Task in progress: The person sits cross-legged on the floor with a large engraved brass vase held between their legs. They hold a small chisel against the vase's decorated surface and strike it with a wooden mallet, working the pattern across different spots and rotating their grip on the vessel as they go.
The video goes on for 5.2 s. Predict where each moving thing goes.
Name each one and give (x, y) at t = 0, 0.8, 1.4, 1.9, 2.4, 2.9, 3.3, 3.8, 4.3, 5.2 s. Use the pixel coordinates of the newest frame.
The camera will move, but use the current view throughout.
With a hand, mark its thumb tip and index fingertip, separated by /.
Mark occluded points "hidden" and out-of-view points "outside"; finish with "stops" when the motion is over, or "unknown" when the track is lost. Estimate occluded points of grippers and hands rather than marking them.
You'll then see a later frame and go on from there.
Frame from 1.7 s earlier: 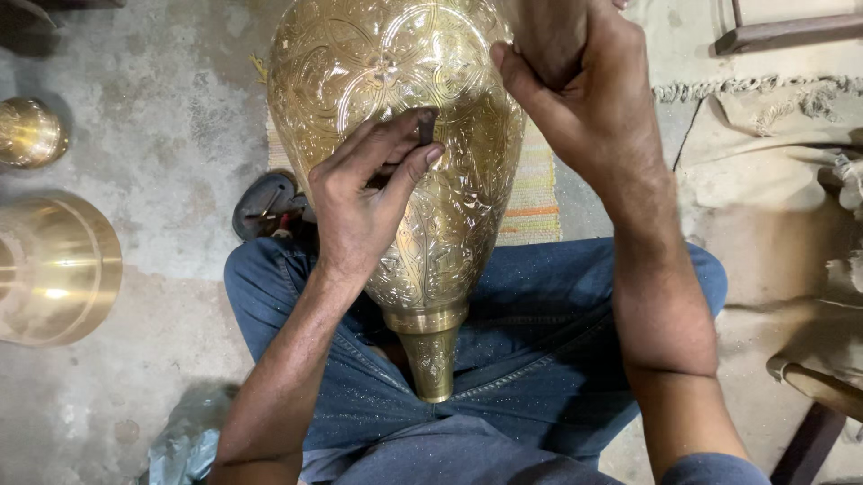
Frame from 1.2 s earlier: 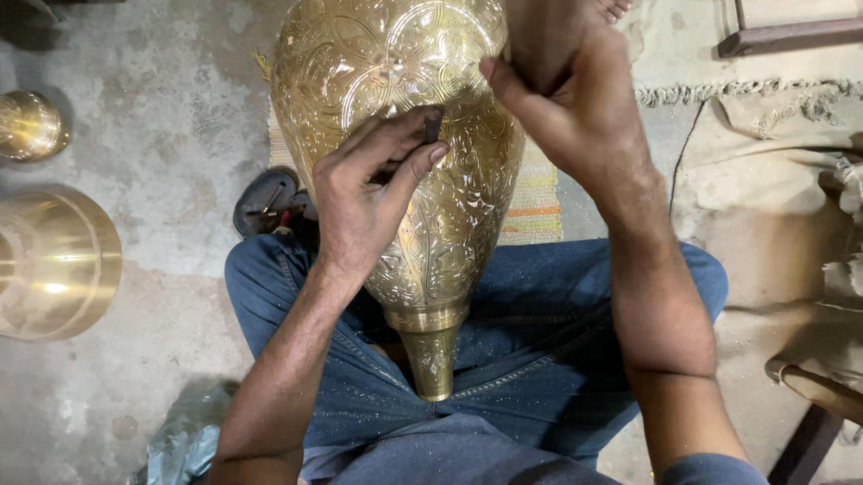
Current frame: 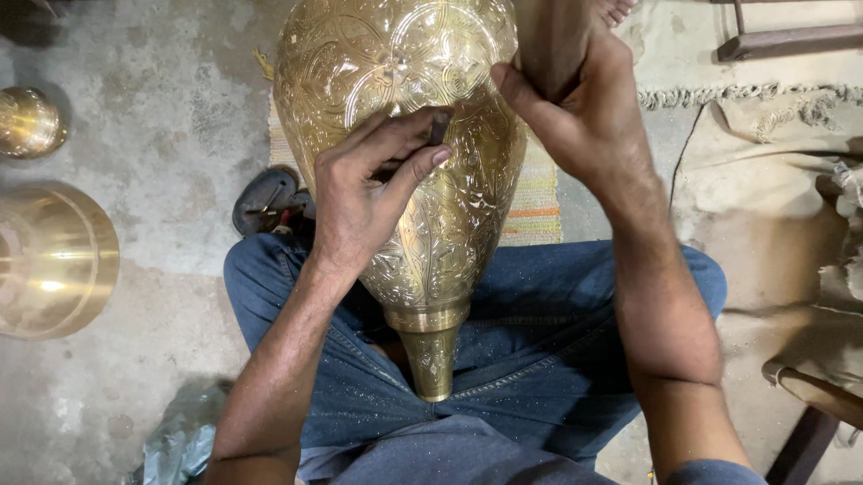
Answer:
small metal chisel: (438, 129) (441, 136) (444, 132) (444, 134) (446, 136) (448, 137) (450, 139) (451, 140) (430, 144) (423, 146)
wooden stick mallet: (554, 51) (504, 98) (552, 58) (560, 55) (551, 62) (534, 75) (544, 70) (540, 65) (511, 69) (534, 72)
left hand: (439, 162)/(428, 122) (440, 159)/(433, 133) (436, 162)/(432, 133) (439, 164)/(437, 127) (439, 166)/(440, 131) (441, 169)/(441, 137) (437, 171)/(442, 137) (436, 174)/(442, 139) (424, 169)/(421, 137) (428, 178)/(417, 140)
right hand: (501, 75)/(525, 61) (519, 88)/(528, 71) (519, 91)/(525, 78) (507, 88)/(527, 87) (497, 82)/(515, 75) (496, 113)/(513, 121) (506, 97)/(529, 64) (499, 102)/(518, 51) (518, 82)/(541, 53) (552, 78)/(558, 46)

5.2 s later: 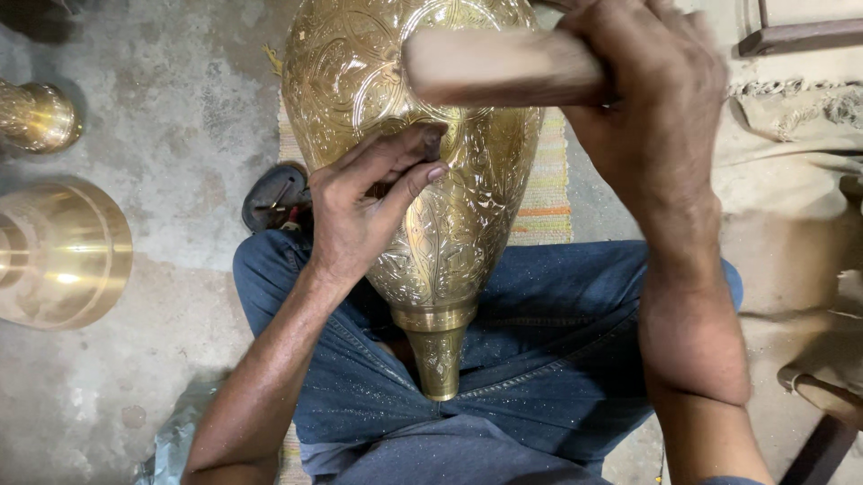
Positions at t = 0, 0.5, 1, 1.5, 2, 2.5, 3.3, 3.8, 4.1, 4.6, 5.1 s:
small metal chisel: (431, 144) (431, 152) (437, 143) (440, 141) (439, 152) (441, 152) hidden hidden (446, 146) (360, 115) (276, 141)
wooden stick mallet: (546, 69) (512, 106) (515, 92) (521, 64) (501, 109) (501, 109) (501, 113) (497, 116) (509, 105) (530, 49) (572, 39)
left hand: (436, 176)/(426, 138) (434, 171)/(423, 144) (433, 170)/(428, 138) (435, 169)/(430, 138) (438, 172)/(436, 141) (437, 170)/(435, 137) (440, 163)/(438, 131) (437, 169)/(438, 138) (428, 170)/(434, 141) (361, 132)/(357, 116) (282, 150)/(287, 139)
right hand: (564, 75)/(572, 42) (533, 102)/(544, 78) (525, 96)/(543, 74) (495, 105)/(523, 73) (543, 101)/(540, 87) (541, 97)/(533, 84) (528, 100)/(537, 91) (525, 98)/(533, 91) (519, 100)/(536, 68) (516, 67)/(545, 10) outside/(524, 22)

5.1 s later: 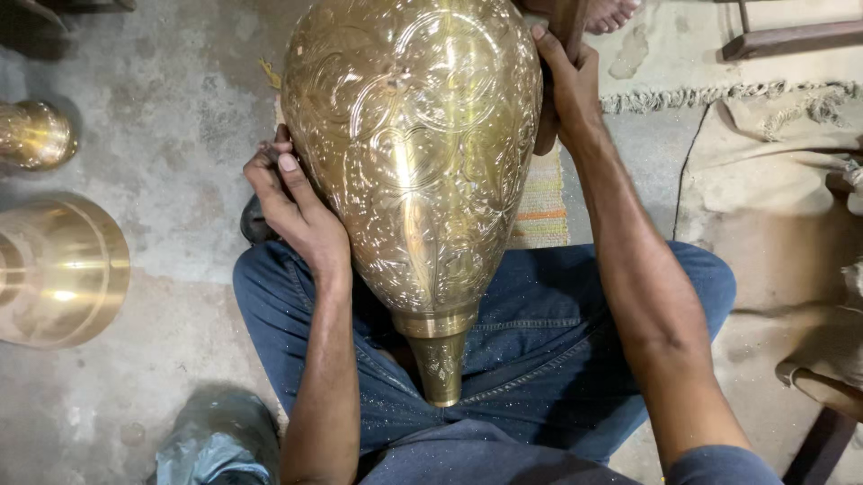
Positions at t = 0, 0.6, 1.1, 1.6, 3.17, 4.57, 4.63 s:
small metal chisel: (274, 152) (277, 161) (346, 171) (403, 173) (415, 172) (405, 167) (405, 167)
wooden stick mallet: (562, 47) (575, 39) (596, 36) (504, 90) (516, 111) (497, 117) (490, 78)
left hand: (280, 161)/(284, 150) (290, 163)/(290, 158) (357, 176)/(349, 161) (421, 188)/(403, 157) (422, 178)/(397, 161) stops
right hand: outside/(515, 31) (532, 6)/(563, 22) (563, 15)/(574, 30) (512, 104)/(518, 54) (550, 79)/(554, 62) (555, 88)/(549, 76) (546, 85)/(550, 77)

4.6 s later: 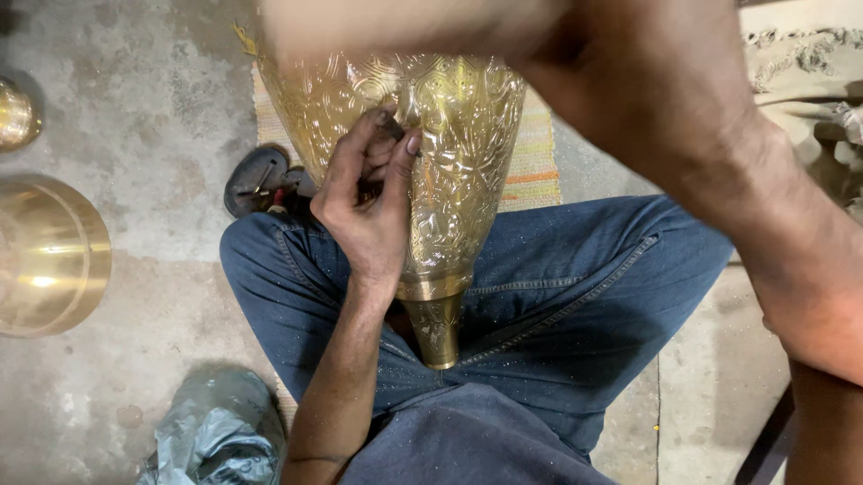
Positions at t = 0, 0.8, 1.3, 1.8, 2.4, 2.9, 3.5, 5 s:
small metal chisel: (392, 128) (403, 135) (400, 130) (403, 130) (404, 129) (404, 129) hidden (416, 126)
wooden stick mallet: (479, 20) (488, 62) (488, 59) (499, 33) (506, 27) (510, 17) (505, 81) (503, 76)
right hand: (538, 25)/(542, 17) (527, 41)/(537, 25) (516, 55)/(526, 22) (521, 55)/(551, 22) (532, 41)/(580, 57) (536, 39)/(559, 21) (530, 67)/(544, 41) (508, 72)/(524, 44)

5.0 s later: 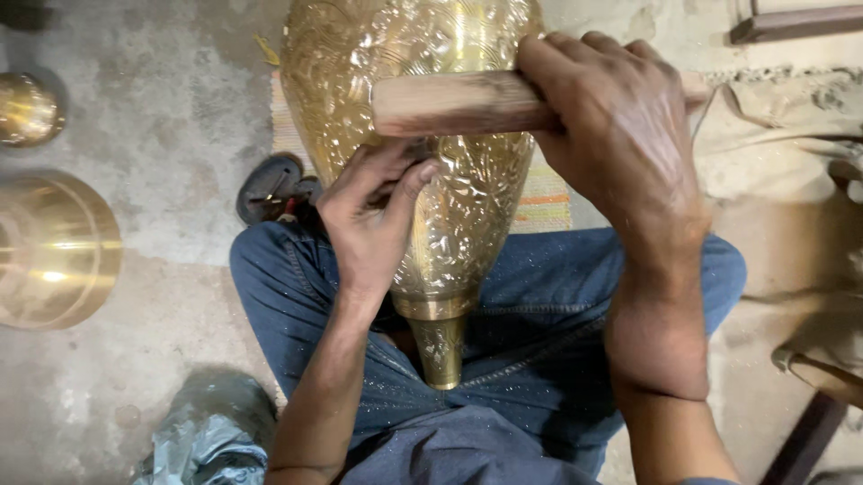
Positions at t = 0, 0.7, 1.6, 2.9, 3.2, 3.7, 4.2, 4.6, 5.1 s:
wooden stick mallet: (519, 102) (537, 90) (529, 88) (553, 78) (503, 117) (507, 117) (533, 79) (671, 52) (523, 93)
left hand: (419, 164)/(400, 134) (432, 179)/(427, 147) (434, 173)/(430, 146) (435, 173)/(434, 144) (436, 173)/(438, 140) (435, 177)/(435, 146) (431, 166)/(425, 129) (432, 168)/(425, 129) (428, 164)/(422, 139)
right hand: (524, 98)/(541, 74) (550, 85)/(563, 59) (510, 91)/(537, 81) (511, 106)/(536, 101) (519, 109)/(529, 76) (515, 107)/(534, 88) (549, 84)/(561, 68) (562, 56)/(573, 69) (538, 97)/(558, 88)

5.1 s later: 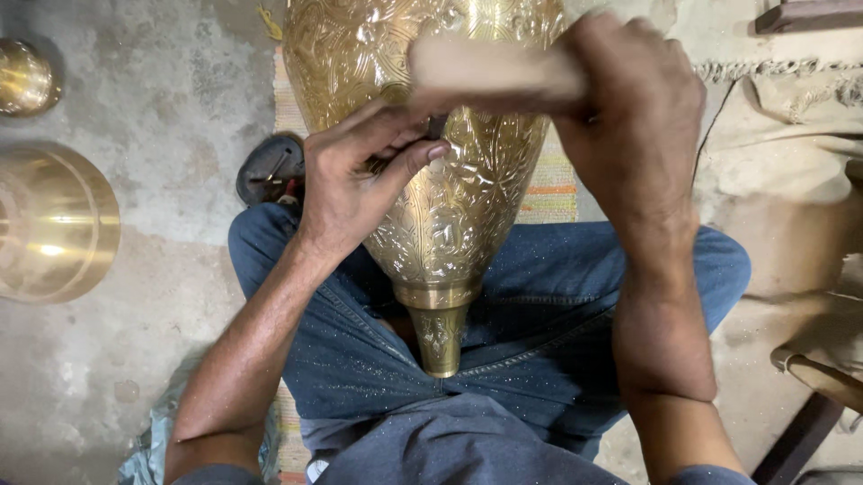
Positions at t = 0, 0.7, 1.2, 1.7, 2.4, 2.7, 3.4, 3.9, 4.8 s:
small metal chisel: (436, 127) (436, 133) (438, 133) (440, 134) (447, 130) (450, 128) (453, 131) (454, 132) (422, 111)
wooden stick mallet: (537, 78) (529, 93) (529, 94) (532, 89) (507, 100) (558, 74) (552, 68) (538, 80) (566, 1)
left hand: (434, 150)/(429, 123) (436, 153)/(431, 120) (439, 155)/(434, 122) (438, 157)/(439, 123) (437, 156)/(441, 122) (436, 159)/(442, 124) (432, 158)/(439, 133) (438, 158)/(449, 121) (425, 135)/(415, 92)
right hand: (552, 83)/(574, 74) (542, 83)/(558, 64) (528, 88)/(551, 61) (526, 76)/(553, 44) (518, 92)/(534, 67) (517, 86)/(547, 29) (533, 80)/(536, 73) (526, 98)/(537, 77) (602, 11)/outside

